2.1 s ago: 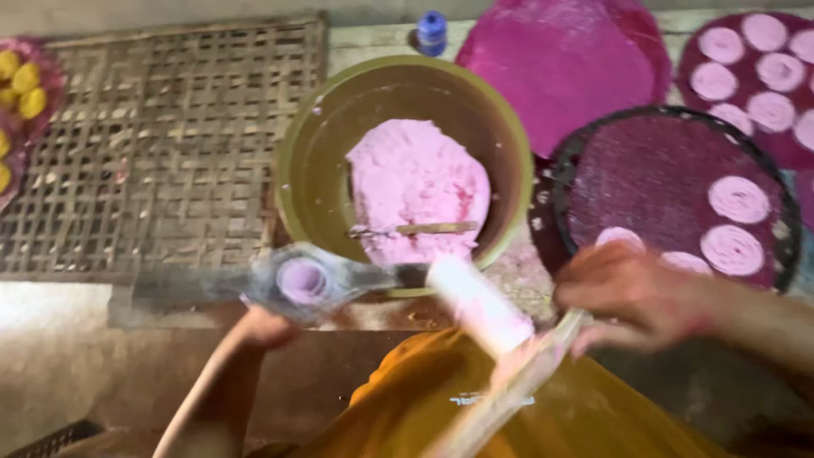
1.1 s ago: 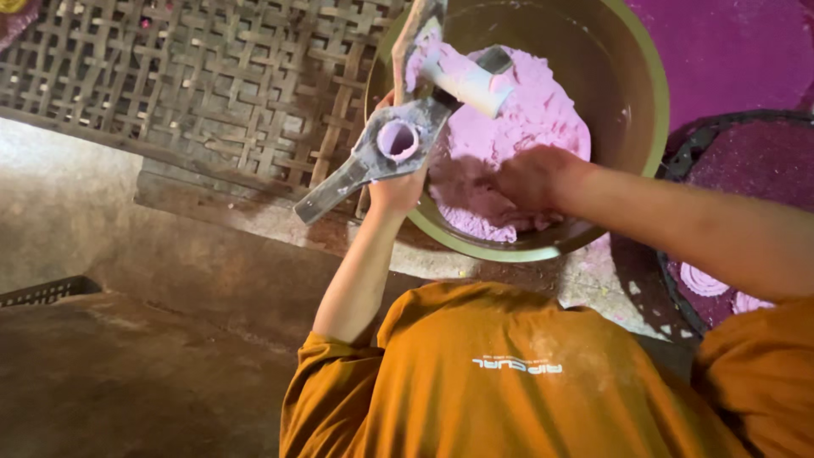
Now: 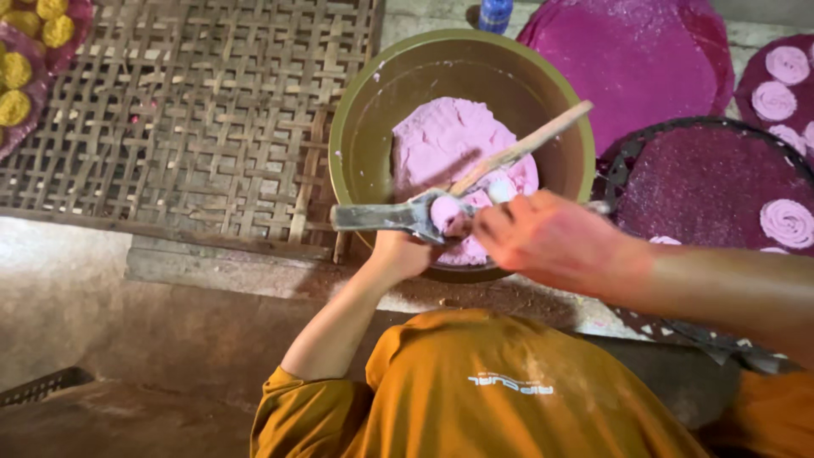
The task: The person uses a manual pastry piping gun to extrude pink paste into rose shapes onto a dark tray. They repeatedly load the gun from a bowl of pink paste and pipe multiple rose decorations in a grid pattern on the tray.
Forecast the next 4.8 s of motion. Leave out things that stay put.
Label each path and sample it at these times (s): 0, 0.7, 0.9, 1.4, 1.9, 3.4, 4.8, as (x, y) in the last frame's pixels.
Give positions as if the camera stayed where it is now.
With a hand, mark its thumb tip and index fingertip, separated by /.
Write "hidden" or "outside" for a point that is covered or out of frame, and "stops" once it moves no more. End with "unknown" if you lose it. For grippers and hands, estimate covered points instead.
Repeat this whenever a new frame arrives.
piping press barrel with dark handles and copper nozzle: (430, 216) (359, 172) (378, 172) (379, 148) (492, 213) (743, 254) (712, 219)
wooden-handled press plunger with white piston: (502, 163) (375, 100) (401, 77) (372, 66) (613, 135) (812, 237) (772, 212)
metal fork: (515, 206) (465, 176) (451, 184) (453, 193) hidden (426, 213) (426, 213)
left hand: (449, 205)/(434, 149) (397, 154)/(377, 130) (407, 160)/(382, 137) (389, 130)/(352, 94) (487, 248)/(493, 224) (694, 165)/(712, 138) (666, 112)/(692, 111)
right hand: (505, 234)/(486, 214) (558, 216)/(524, 163) (464, 210)/(450, 172) (472, 218)/(464, 188) (635, 160)/(626, 83) outside/(813, 328) (806, 259)/(777, 297)

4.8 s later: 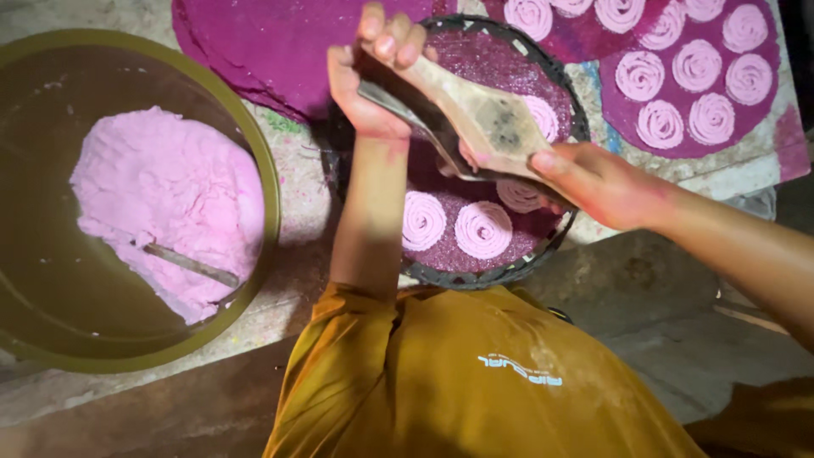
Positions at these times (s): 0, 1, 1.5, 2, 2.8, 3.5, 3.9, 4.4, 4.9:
piping press barrel with dark handles and copper nozzle: (452, 153) (502, 132) (461, 164) (543, 163) (570, 109) (641, 154) (659, 168) (654, 157) (685, 159)
wooden-handled press plunger with white piston: (496, 125) (552, 104) (501, 132) (604, 138) (618, 98) (712, 164) (729, 186) (728, 170) (753, 180)
left hand: (346, 51)/(369, 40) (407, 21)/(429, 14) (359, 50)/(379, 39) (458, 19)/(504, 25) (496, 138)/(501, 118) (475, 132)/(484, 117) (204, 127)/(207, 115) (418, 166)/(436, 130) (427, 136)/(448, 112)
right hand: (543, 158)/(544, 195) (596, 135)/(590, 182) (548, 161)/(547, 212) (648, 175)/(610, 204) (649, 138)/(613, 171) (734, 223)/(651, 172) (741, 250)/(649, 222) (737, 238)/(645, 200) (758, 239)/(671, 210)

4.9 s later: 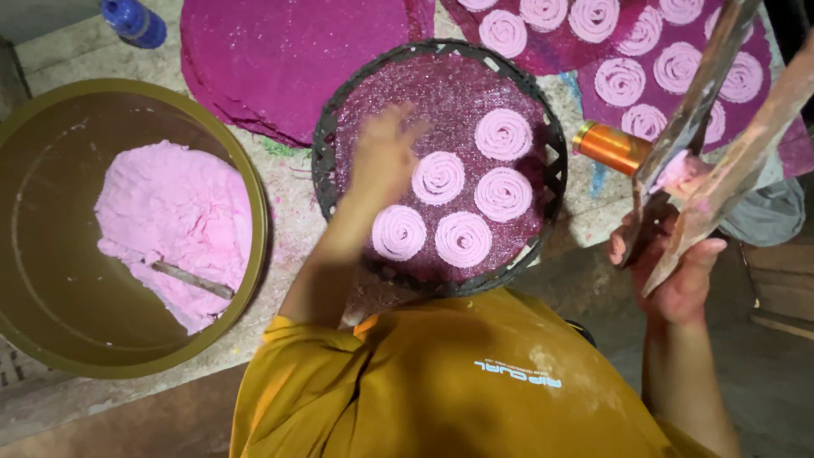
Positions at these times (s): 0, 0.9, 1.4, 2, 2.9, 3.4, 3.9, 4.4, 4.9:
piping press barrel with dark handles and copper nozzle: (655, 165) (430, 192) (366, 228) (370, 225) (340, 250) (379, 206) (356, 263) (416, 247) (450, 249)
wooden-handled press plunger with white piston: (725, 184) (473, 162) (388, 198) (399, 196) (364, 217) (405, 176) (379, 231) (450, 221) (490, 228)
left hand: (404, 154)/(423, 129) (282, 186)/(305, 137) (251, 166)/(282, 176) (245, 168)/(279, 177) (184, 187)/(229, 194) (252, 131)/(286, 145) (222, 204)/(258, 212) (290, 164)/(323, 178) (331, 147)/(366, 168)
right hand: (732, 247)/(647, 217) (504, 191)/(502, 229) (431, 208)/(469, 233) (444, 203)/(490, 232) (413, 225)/(437, 239) (445, 187)/(474, 202) (427, 237)/(451, 259) (507, 229)/(527, 264) (550, 243)/(558, 276)

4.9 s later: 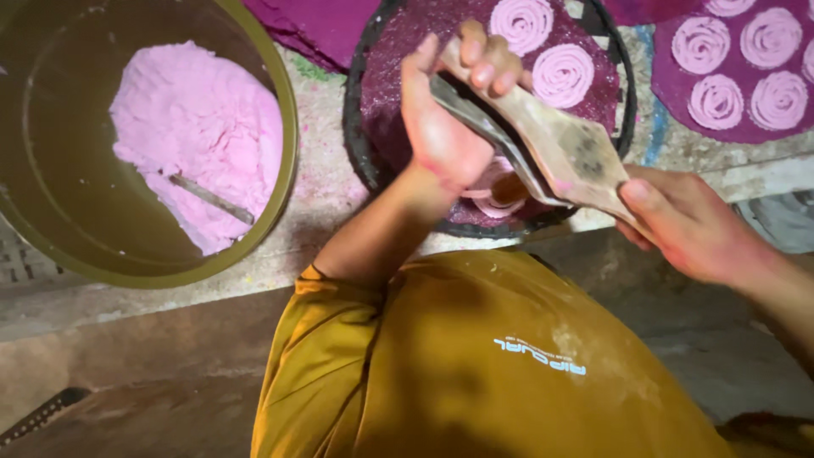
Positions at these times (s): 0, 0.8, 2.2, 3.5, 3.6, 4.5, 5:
piping press barrel with dark handles and copper nozzle: (528, 176) (528, 117) (645, 138) (29, 292) outside outside outside
wooden-handled press plunger with white piston: (579, 155) (566, 100) (699, 118) outside outside outside outside
metal fork: (209, 198) (209, 198) (209, 198) hidden hidden hidden (228, 178)
left hand: (433, 35)/(467, 64) (474, 146)/(481, 118) (411, 133)/(431, 113) (7, 340)/(65, 302) outside/(13, 235) outside outside
right hand: (630, 186)/(626, 226) (603, 131)/(599, 170) (703, 204)/(638, 188) outside outside (162, 204)/(171, 199) (193, 195)/(188, 190)

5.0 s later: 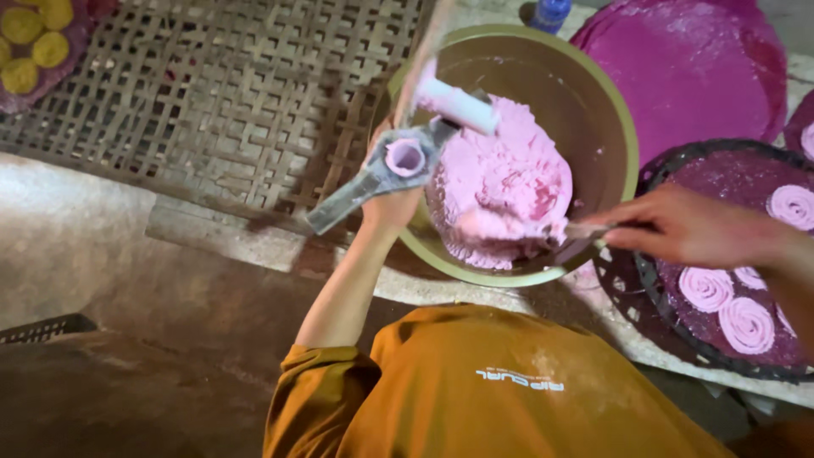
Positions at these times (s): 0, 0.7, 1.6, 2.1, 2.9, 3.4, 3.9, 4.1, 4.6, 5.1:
piping press barrel with dark handles and copper nozzle: (403, 159) (422, 186) (386, 157) (382, 128) (474, 284) (641, 294) outside outside (786, 287) (739, 253)
wooden-handled press plunger with white piston: (420, 87) (488, 133) (408, 67) (383, 55) (577, 341) (709, 322) outside outside outside (797, 240)
metal fork: (560, 230) hidden (469, 208) (484, 217) hidden hidden (499, 196) stops
round black tray with purple liner: (731, 261) (731, 261) (731, 261) (731, 261) (731, 261) (731, 261) (748, 243) (769, 254) outside outside
left hand: (434, 154)/(415, 132) (444, 195)/(445, 174) (417, 151)/(392, 113) (382, 121)/(359, 91) (507, 316)/(532, 268) (628, 322)/(668, 261) (641, 212)/(623, 195) (651, 265)/(628, 241) (725, 166)/(796, 153) (680, 159)/(700, 156)
right hand: (595, 240)/(571, 231) (535, 201)/(523, 192) (491, 230)/(480, 199) (498, 237)/(489, 213) (578, 361)/(583, 338) (773, 416)/(693, 351) outside outside outside/(813, 326) outside/(802, 316)

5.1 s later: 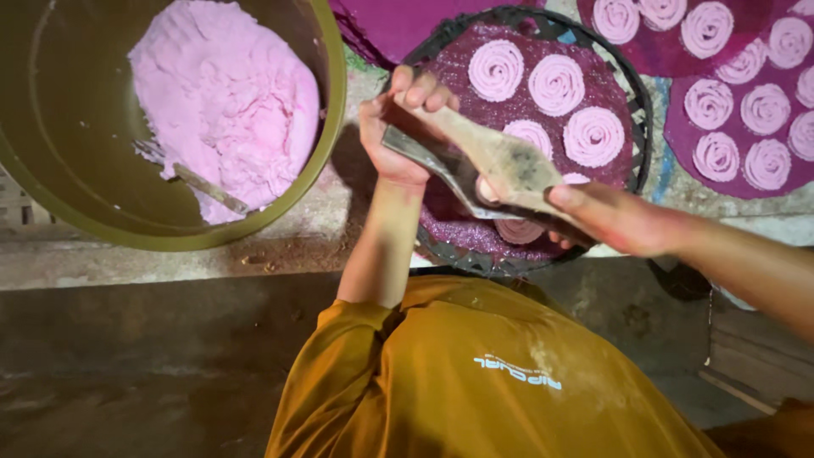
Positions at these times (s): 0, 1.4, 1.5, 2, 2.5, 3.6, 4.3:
piping press barrel with dark handles and copper nozzle: (471, 193) (485, 185) (472, 180) (492, 216) (449, 164) (509, 155) (596, 146)
wooden-handled press plunger with white piston: (515, 168) (542, 154) (524, 147) (547, 181) (496, 133) (571, 155) (664, 149)
left hand: (376, 100)/(396, 91) (367, 76)/(398, 70) (353, 59)/(387, 60) (381, 100)/(417, 102) (315, 31)/(356, 31) (445, 203)/(451, 169) (292, 111)/(268, 70)
right hand: (560, 190)/(549, 233) (592, 180)/(594, 221) (570, 172)/(572, 209) (596, 205)/(592, 247) (540, 162)/(541, 196) (611, 197)/(556, 197) (696, 206)/(606, 191)

